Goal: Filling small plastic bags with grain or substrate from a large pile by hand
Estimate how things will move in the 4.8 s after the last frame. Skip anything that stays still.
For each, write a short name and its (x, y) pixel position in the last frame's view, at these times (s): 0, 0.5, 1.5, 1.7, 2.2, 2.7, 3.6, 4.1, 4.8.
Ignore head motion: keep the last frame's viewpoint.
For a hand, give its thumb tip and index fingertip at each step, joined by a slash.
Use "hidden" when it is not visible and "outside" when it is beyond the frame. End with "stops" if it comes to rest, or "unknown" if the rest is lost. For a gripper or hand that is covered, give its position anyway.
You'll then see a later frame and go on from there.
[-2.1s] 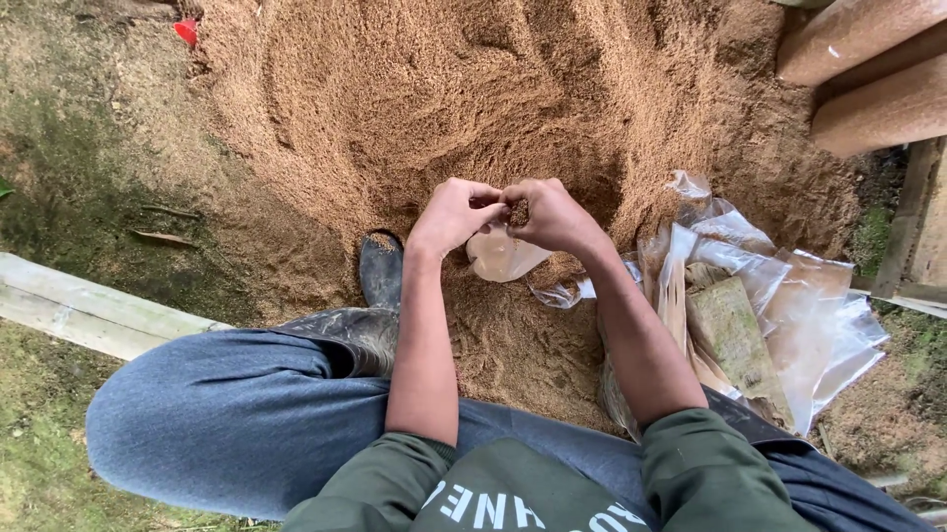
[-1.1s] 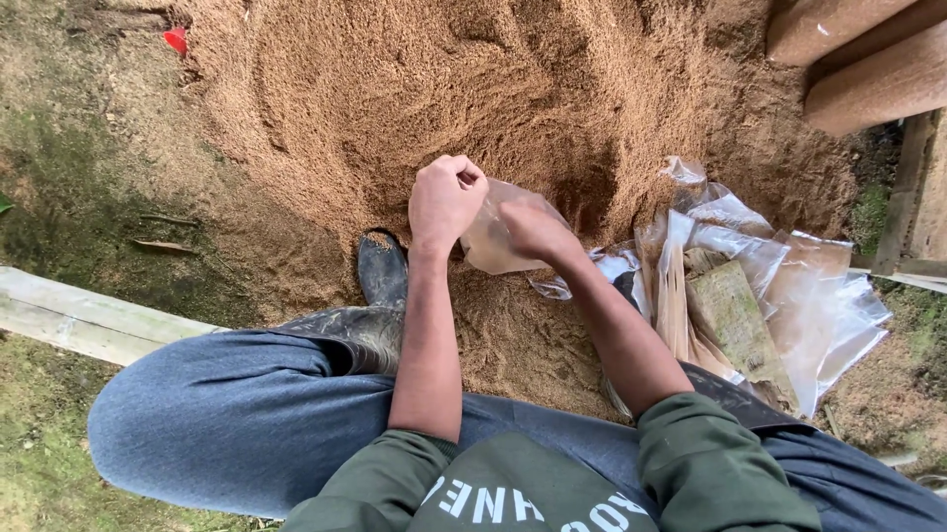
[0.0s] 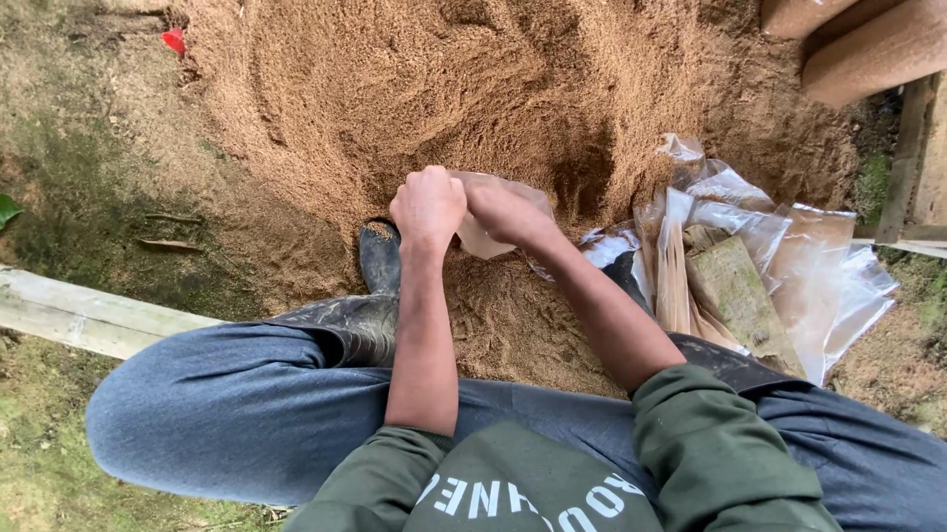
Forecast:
clear plastic bag with sawdust: (491, 222) (486, 225) (456, 167) (464, 169) (507, 199) (506, 215) (502, 255) (484, 256) (485, 236)
left hand: (453, 186)/(451, 196) (445, 165)/(452, 168) (436, 138)/(439, 133) (447, 136)/(451, 132) (502, 148)/(501, 149) (501, 153)/(505, 154) (479, 213)/(477, 238) (456, 231)/(471, 222) (455, 206)/(463, 211)
right hand: (464, 204)/(468, 209) (463, 182)/(456, 174) (509, 201)/(497, 146) (517, 188)/(498, 169) (538, 144)/(542, 130) (500, 187)/(501, 165) (495, 238)/(491, 243) (478, 226)/(470, 246) (452, 230)/(455, 229)

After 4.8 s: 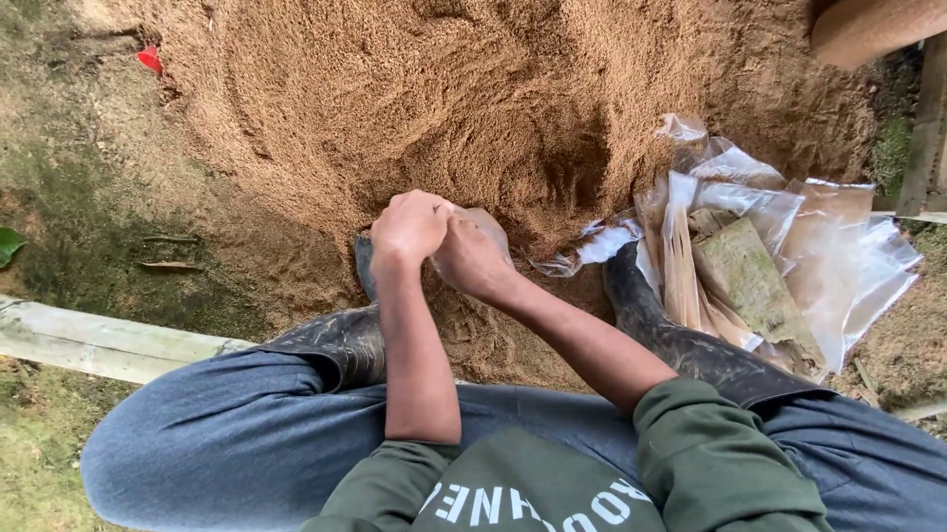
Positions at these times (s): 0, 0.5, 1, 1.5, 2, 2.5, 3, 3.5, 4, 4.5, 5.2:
clear plastic bag with sawdust: (476, 241) (469, 234) (459, 229) (466, 212) (515, 216) (526, 206) (512, 221) (520, 224) (508, 248) (494, 245) (454, 239)
left hand: (443, 213)/(452, 217) (434, 188)/(445, 195) (427, 198)/(439, 190) (454, 171)/(459, 168) (501, 164)/(506, 165) (487, 177)/(498, 192) (487, 174)/(498, 198) (491, 199)/(500, 223) (470, 228)/(476, 240) (456, 226)/(463, 249) (414, 225)/(423, 234)
right hand: (442, 238)/(446, 236) (456, 170)/(450, 175) (434, 192)/(457, 111) (479, 156)/(466, 147) (525, 122)/(534, 99) (527, 132)/(537, 107) (496, 198)/(498, 169) (521, 224)/(514, 220) (493, 243)/(490, 251) (487, 227)/(465, 230) (452, 225)/(439, 228)

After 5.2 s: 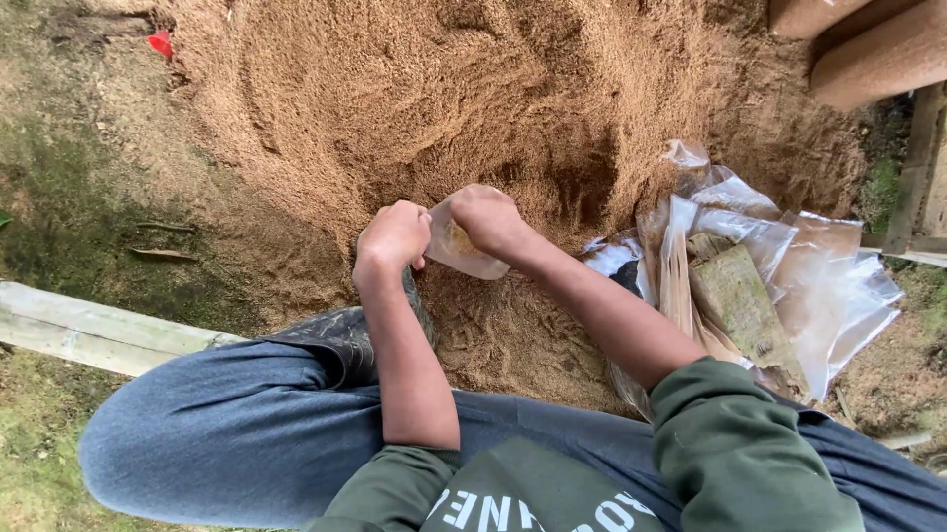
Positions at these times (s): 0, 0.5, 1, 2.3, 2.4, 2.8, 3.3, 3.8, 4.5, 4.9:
clear plastic bag with sawdust: (465, 242) (457, 229) (470, 220) (501, 232) (501, 232) (467, 216) (496, 219) (520, 247) (509, 261) (506, 257)
left hand: (427, 225)/(433, 235) (402, 196)/(415, 203) (427, 204)/(434, 204) (478, 201)/(488, 196) (473, 200)/(483, 205) (435, 177)/(441, 181) (482, 169)/(490, 179) (522, 193)/(527, 197) (520, 213)/(526, 214) (515, 203)/(520, 207)
right hand: (463, 228)/(450, 230) (462, 212)/(457, 218) (471, 207)/(467, 212) (513, 121)/(507, 129) (523, 123)/(530, 121) (493, 212)/(502, 147) (519, 168)/(522, 157) (513, 215)/(511, 193) (515, 245)/(510, 236) (509, 229)/(506, 220)

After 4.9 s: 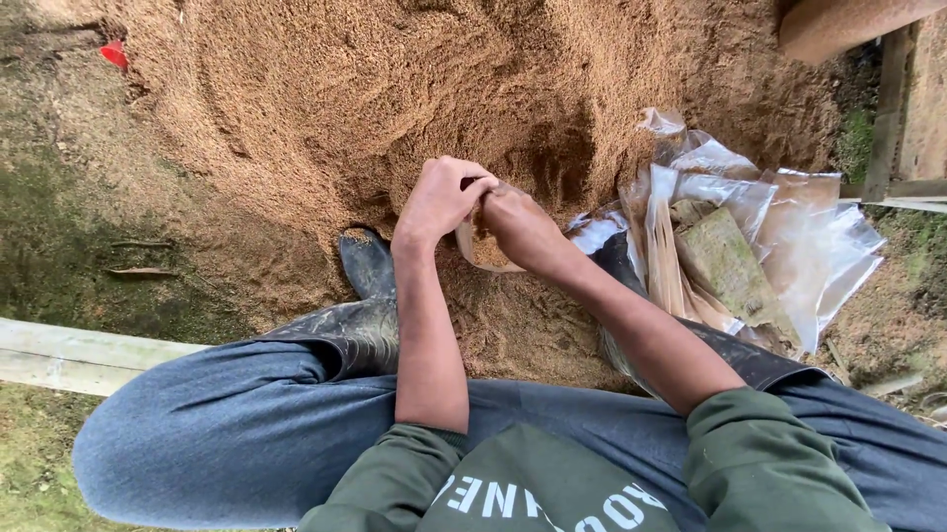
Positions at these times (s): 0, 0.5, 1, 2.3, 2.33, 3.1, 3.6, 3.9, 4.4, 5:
clear plastic bag with sawdust: (490, 238) (495, 233) (493, 225) (463, 187) (464, 189) (475, 237) (490, 229) (547, 202) (523, 177) (508, 173)
left hand: (493, 182)/(499, 186) (494, 172)/(497, 182) (478, 169)/(483, 173) (442, 142)/(448, 146) (444, 141)/(449, 146) (465, 186)/(490, 183) (507, 189)/(496, 196) (497, 177)/(505, 171) (486, 166)/(487, 175) (471, 153)/(478, 181)
right hand: (490, 210)/(487, 201) (502, 207)/(483, 196) (498, 155)/(491, 150) (464, 195)/(472, 143) (462, 195)/(471, 146) (516, 164)/(521, 152) (537, 137)/(547, 120) (581, 99)/(592, 83) (600, 64)/(602, 64) (508, 129)/(516, 120)

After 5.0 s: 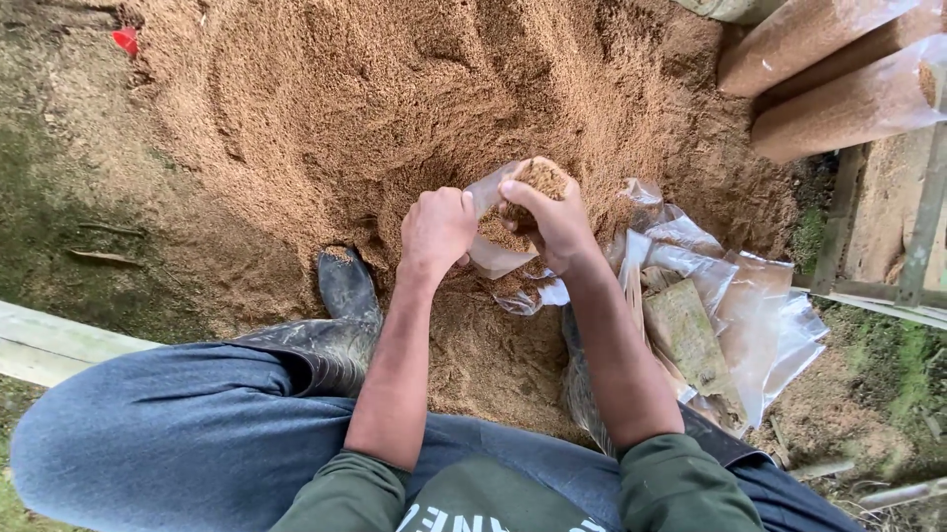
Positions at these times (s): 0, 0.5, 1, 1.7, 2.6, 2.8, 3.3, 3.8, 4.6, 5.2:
clear plastic bag with sawdust: (499, 225) (528, 230) (526, 266) (525, 273) (480, 258) (494, 256) (493, 225) (512, 204) (504, 242) (492, 247)
left hand: (467, 201)/(469, 227) (497, 217)/(497, 239) (494, 253)/(489, 274) (489, 261)/(478, 290) (459, 202)/(444, 202) (461, 197)/(462, 198) (474, 179)/(481, 183) (496, 163)/(505, 162) (494, 187)/(500, 184) (503, 203)/(509, 201)
right hand: (505, 187)/(514, 179) (518, 265)/(511, 246) (522, 252)/(509, 248) (490, 254)/(506, 269) (462, 253)/(453, 242) (480, 222)/(469, 220) (484, 114)/(540, 46) (533, 121)/(527, 110) (496, 196)/(501, 171) (497, 248)/(496, 246)

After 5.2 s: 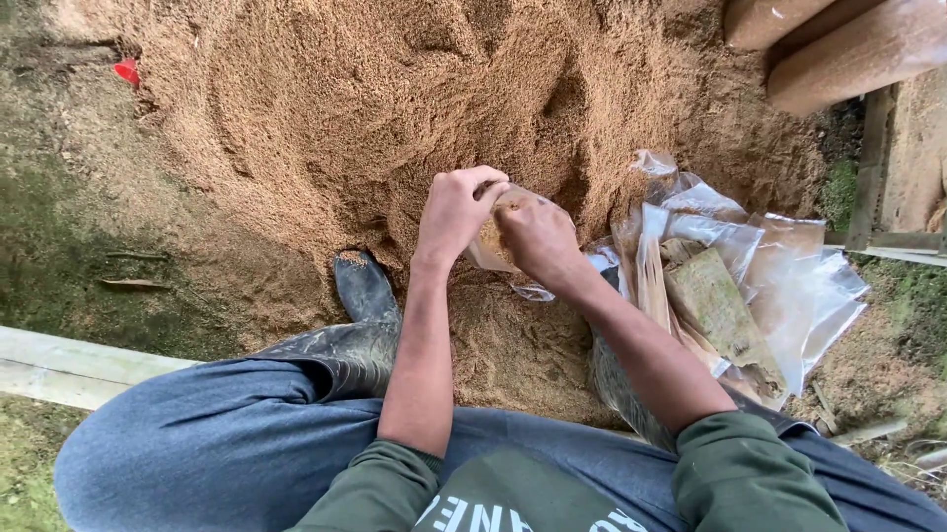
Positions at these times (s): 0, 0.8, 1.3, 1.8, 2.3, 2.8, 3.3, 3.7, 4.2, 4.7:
clear plastic bag with sawdust: (500, 233) (501, 243) (498, 231) (505, 212) (489, 230) (488, 248) (490, 254) (489, 252) (500, 239) (499, 226)
left hand: (506, 187)/(512, 184) (495, 191)/(503, 192) (488, 188)/(490, 195) (496, 179)/(499, 183) (494, 179)/(499, 187) (487, 190)/(493, 199) (484, 193)/(492, 197) (479, 191)/(486, 198) (487, 186)/(491, 190) (482, 172)/(490, 177)
right hand: (506, 234)/(505, 232) (510, 219)/(498, 214) (494, 239)/(493, 249) (496, 243)/(493, 245) (486, 229)/(483, 239) (495, 230)/(488, 219) (485, 228)/(486, 215) (462, 248)/(479, 231) (553, 150)/(540, 143) (531, 189)/(587, 139)

